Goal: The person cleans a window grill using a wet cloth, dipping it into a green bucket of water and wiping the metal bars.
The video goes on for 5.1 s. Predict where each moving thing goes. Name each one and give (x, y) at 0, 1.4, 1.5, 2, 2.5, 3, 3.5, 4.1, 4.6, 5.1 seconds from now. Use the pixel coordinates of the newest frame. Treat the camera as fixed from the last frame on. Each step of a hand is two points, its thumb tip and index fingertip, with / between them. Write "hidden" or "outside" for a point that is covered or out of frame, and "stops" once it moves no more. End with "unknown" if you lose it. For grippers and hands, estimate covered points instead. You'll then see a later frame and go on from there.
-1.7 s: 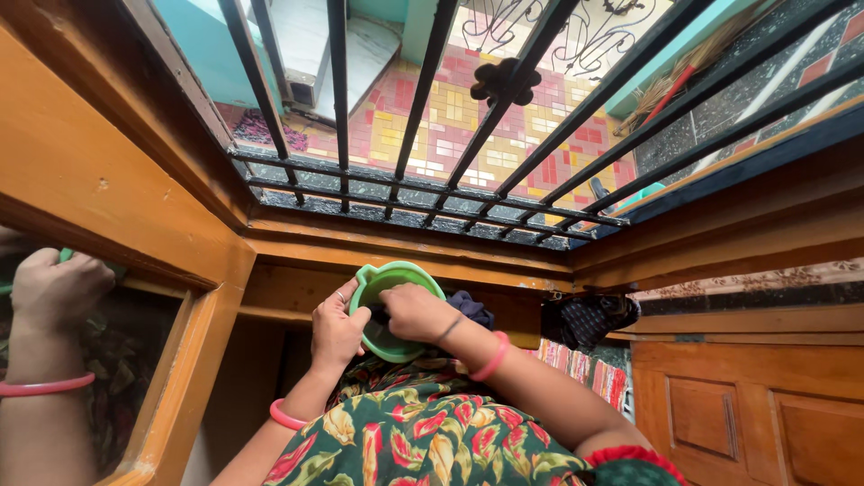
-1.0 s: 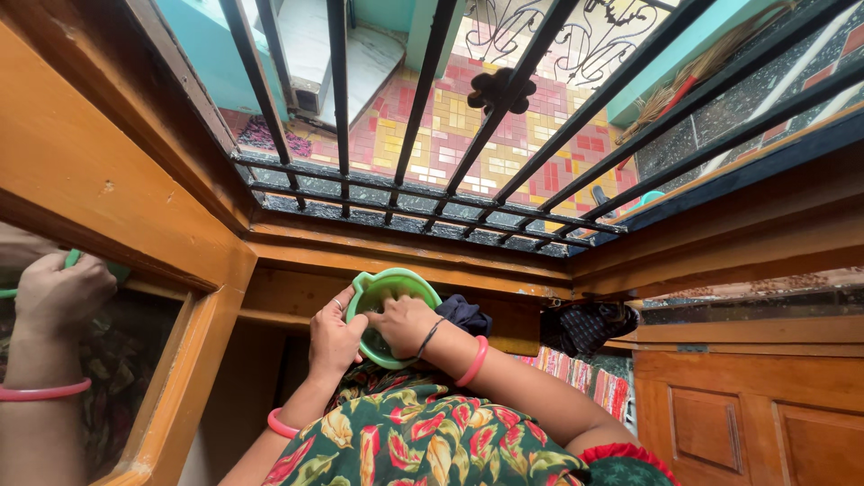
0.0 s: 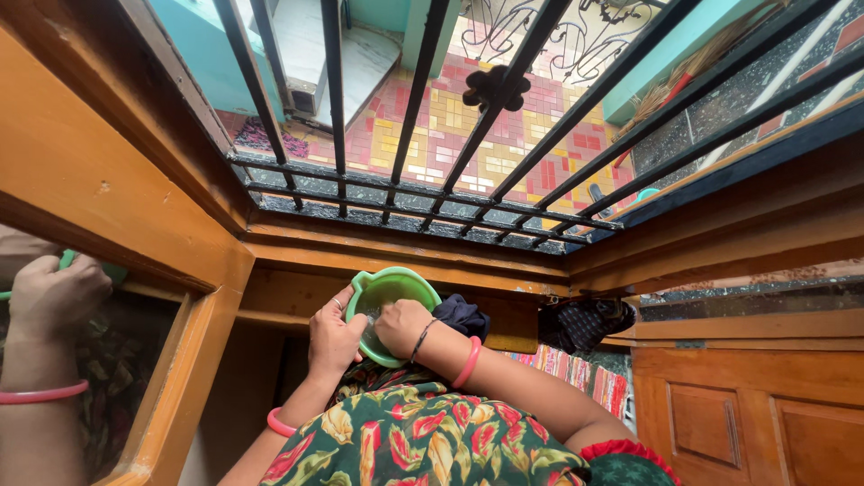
dark navy cloth: (459, 316) (462, 316) (462, 316) (460, 318) (422, 319) (418, 340) (457, 319) stops
right hand: (385, 330)/(382, 327) (384, 314)/(366, 302) (373, 315)/(370, 310) (363, 298)/(379, 306) (403, 332)/(377, 287) (413, 364)/(404, 320) (388, 330)/(369, 306) (369, 324)/(365, 315) (361, 308)/(373, 309) (362, 303)/(374, 315)

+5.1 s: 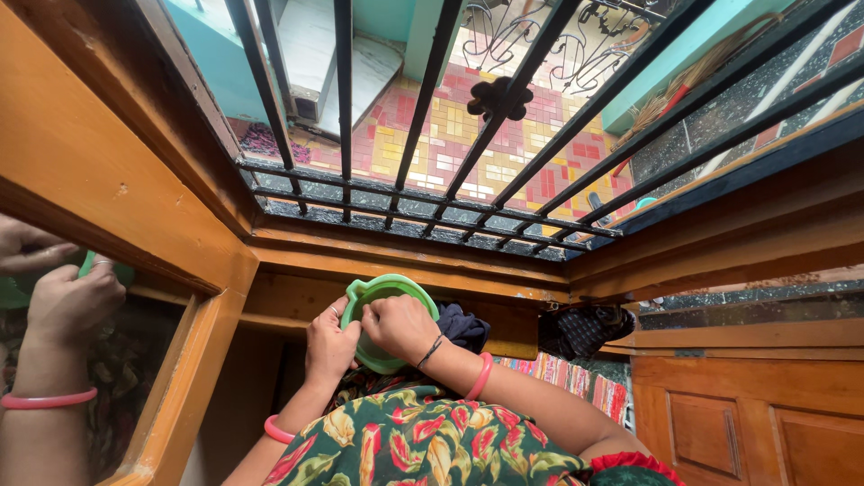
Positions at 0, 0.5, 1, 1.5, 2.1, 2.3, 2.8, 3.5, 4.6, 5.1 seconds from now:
dark navy cloth: (459, 325) (461, 328) (463, 327) (494, 334) (508, 322) (497, 322) (492, 326) (482, 318) (498, 319) (466, 289)
right hand: (364, 309)/(376, 321) (366, 316)/(378, 323) (462, 333)/(457, 272) (543, 328)/(547, 289) (555, 288)/(578, 270) (507, 292)/(553, 272) (513, 288)/(544, 269) (518, 297)/(505, 267) (531, 284)/(544, 272) (468, 283)/(472, 263)

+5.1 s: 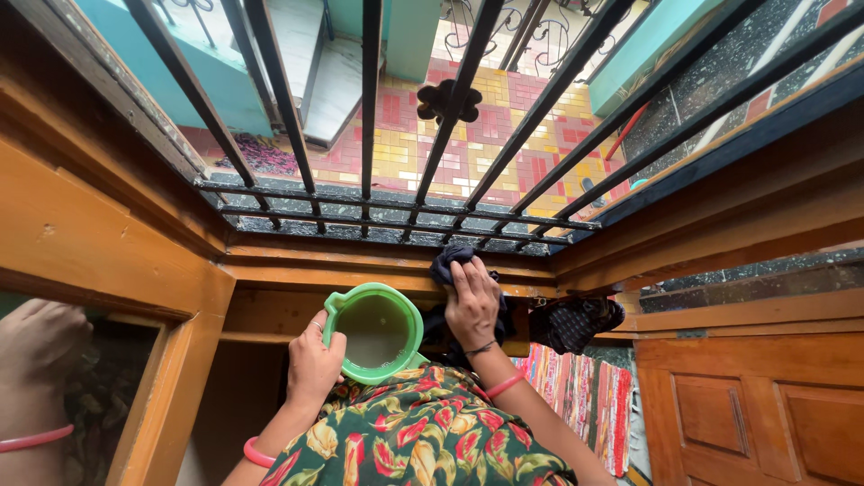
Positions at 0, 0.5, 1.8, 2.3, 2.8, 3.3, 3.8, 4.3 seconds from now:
green plastic mug: (374, 332) (374, 331) (336, 338) (326, 340) (326, 338) (335, 335) (348, 332) (346, 332)
dark navy cloth: (451, 290) (480, 313) (468, 319) (429, 314) (397, 298) (437, 317) (487, 323) (480, 320)
left hand: (336, 332)/(335, 306) (334, 333)/(333, 305) (296, 342)/(298, 314) (284, 346)/(288, 322) (284, 343)/(288, 318) (296, 339)/(299, 310) (310, 334)/(312, 302) (308, 335)/(309, 305)
right hand: (453, 283)/(455, 263) (502, 287)/(505, 268) (500, 287)/(513, 272) (447, 284)/(453, 263) (383, 278)/(378, 255) (470, 287)/(454, 260) (545, 296)/(553, 277) (527, 294)/(529, 272)

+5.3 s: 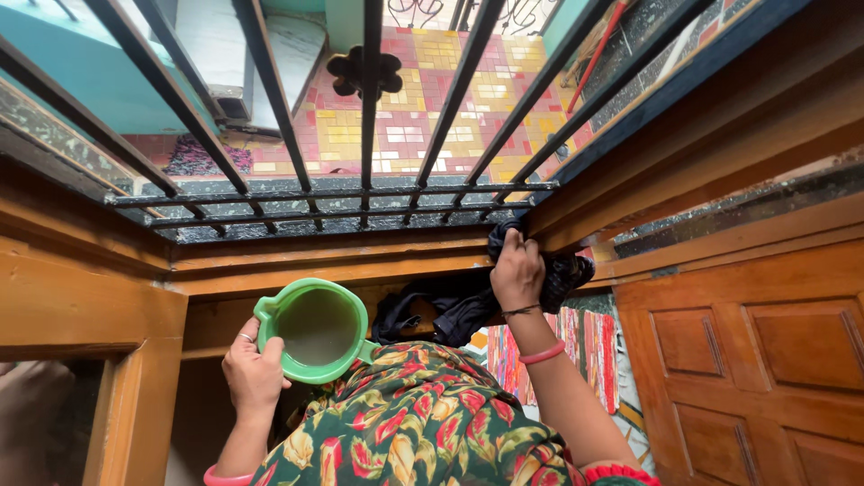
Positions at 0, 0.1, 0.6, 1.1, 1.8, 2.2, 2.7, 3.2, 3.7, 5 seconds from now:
dark navy cloth: (462, 294) (463, 296) (461, 303) (461, 306) (448, 304) (424, 303) (393, 302) (453, 281) (436, 295) (376, 296)
right hand: (509, 257)/(511, 241) (507, 247)/(510, 237) (521, 280)/(524, 255) (519, 299)/(519, 282) (489, 278)/(484, 257) (458, 273)/(442, 258) (406, 292)/(387, 273) (503, 250)/(505, 227) (449, 251)/(468, 237) (376, 252)/(368, 235)

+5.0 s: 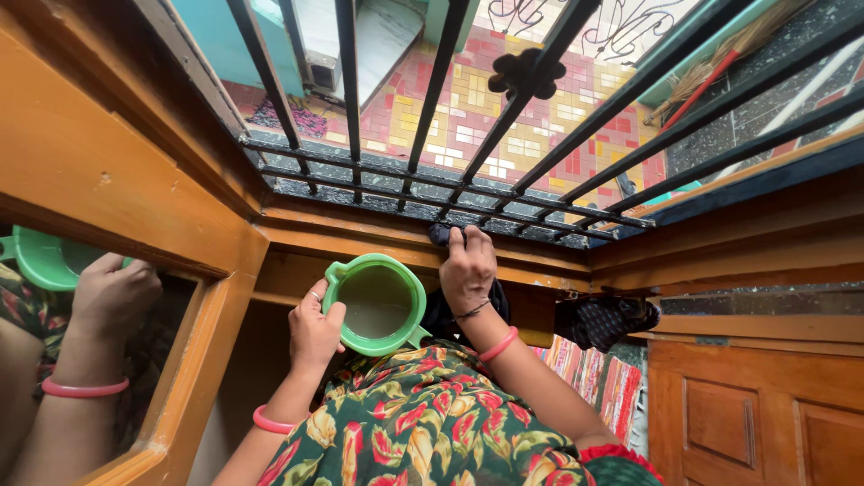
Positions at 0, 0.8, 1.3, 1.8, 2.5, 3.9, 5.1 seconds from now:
green plastic mug: (375, 304) (356, 304) (336, 305) (331, 305) (331, 305) (452, 306) (456, 309)
dark navy cloth: (448, 286) (431, 290) (447, 296) (403, 287) (502, 311) (637, 330) (483, 327)
left hand: (336, 303)/(336, 274) (317, 310)/(319, 284) (298, 314)/(302, 291) (293, 317)/(297, 291) (292, 314)/(295, 284) (415, 299)/(420, 266) (434, 298)/(422, 273)
right hand: (457, 244)/(454, 226) (441, 271)/(421, 246) (481, 275)/(467, 254) (385, 254)/(366, 241) (560, 291)/(555, 273) (693, 334)/(721, 306) (454, 299)/(455, 280)

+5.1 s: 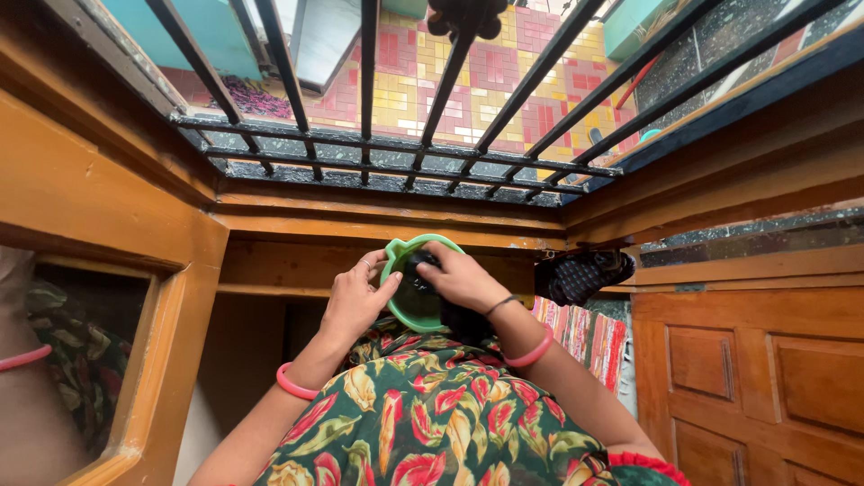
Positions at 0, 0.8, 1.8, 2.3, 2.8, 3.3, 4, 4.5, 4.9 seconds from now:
dark navy cloth: (452, 300) (474, 300) (453, 292) (455, 293) (475, 301) (482, 303) (511, 297) (544, 261) (523, 273)
left hand: (398, 275)/(385, 251) (399, 274)/(385, 255) (421, 292)/(406, 230) (420, 281)/(425, 256) (414, 281)/(400, 273) (420, 289)/(405, 275) (394, 271)/(383, 248) (389, 270)/(380, 241) (392, 269)/(381, 240)
right hand: (420, 274)/(421, 256) (403, 277)/(404, 264) (446, 286)/(435, 228) (433, 287)/(443, 260) (413, 268)/(413, 257) (415, 263)/(416, 265) (537, 258)/(542, 231) (595, 228)/(624, 210) (556, 191)/(579, 177)

